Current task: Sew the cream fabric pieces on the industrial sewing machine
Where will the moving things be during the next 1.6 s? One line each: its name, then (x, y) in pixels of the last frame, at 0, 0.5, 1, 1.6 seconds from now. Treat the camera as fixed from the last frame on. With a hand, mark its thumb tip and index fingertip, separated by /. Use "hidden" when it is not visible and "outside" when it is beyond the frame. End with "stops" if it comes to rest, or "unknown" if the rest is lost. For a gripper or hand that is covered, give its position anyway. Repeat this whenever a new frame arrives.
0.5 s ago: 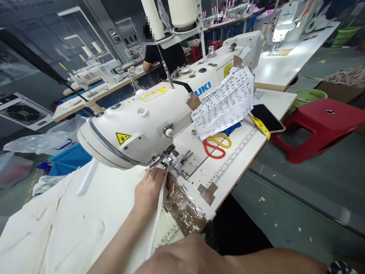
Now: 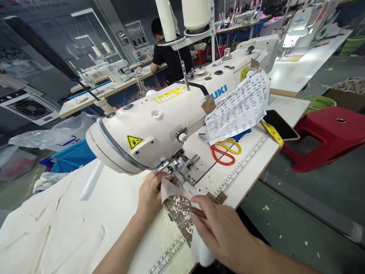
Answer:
right hand: (198, 215)/(190, 204) (189, 191)/(184, 186) (189, 190)/(184, 185) (187, 191)/(181, 184)

